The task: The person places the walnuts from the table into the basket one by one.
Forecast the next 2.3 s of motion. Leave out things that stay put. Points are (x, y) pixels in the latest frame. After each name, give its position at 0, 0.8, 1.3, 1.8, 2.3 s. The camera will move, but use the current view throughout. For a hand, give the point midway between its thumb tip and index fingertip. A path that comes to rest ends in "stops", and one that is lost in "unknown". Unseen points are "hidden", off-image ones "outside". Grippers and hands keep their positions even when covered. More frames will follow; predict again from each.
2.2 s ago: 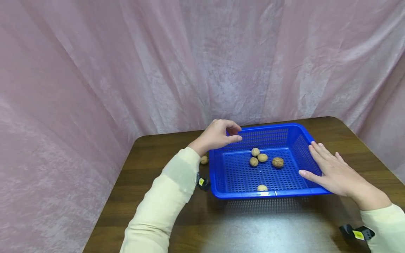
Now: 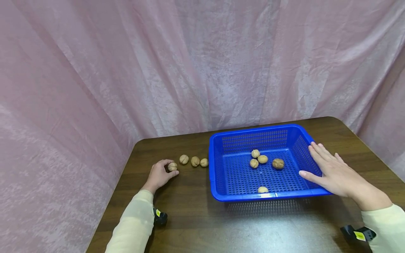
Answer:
round tan walnut: (172, 167) (194, 156) (223, 145) (249, 135) (254, 143)
left hand: (175, 166) (196, 155) (224, 146) (249, 135) (254, 143)

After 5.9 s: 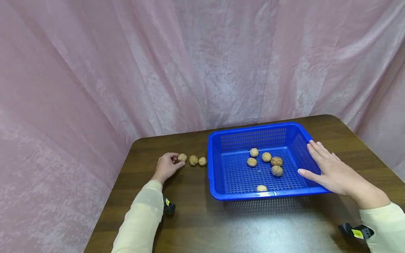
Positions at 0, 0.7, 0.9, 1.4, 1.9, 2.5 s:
oval tan walnut: (182, 158) (181, 159) (180, 158) (184, 152) (201, 144) (242, 130)
left hand: (180, 158) (181, 159) (180, 159) (185, 153) (202, 145) (241, 132)

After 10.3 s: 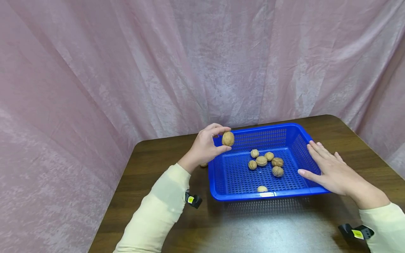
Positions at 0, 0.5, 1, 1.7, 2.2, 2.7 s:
golden brown walnut: (228, 139) (252, 134) (249, 147) (247, 153) (249, 159) (249, 159)
left hand: (229, 139) (252, 134) (250, 147) (247, 153) (247, 155) (256, 140)

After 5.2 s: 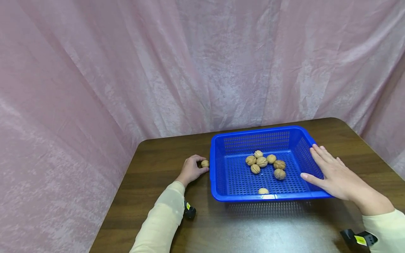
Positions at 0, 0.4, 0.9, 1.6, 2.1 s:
small yellowish walnut: (205, 164) (203, 165) (198, 157) (233, 136) (255, 131)
left hand: (206, 164) (204, 165) (200, 158) (233, 138) (257, 133)

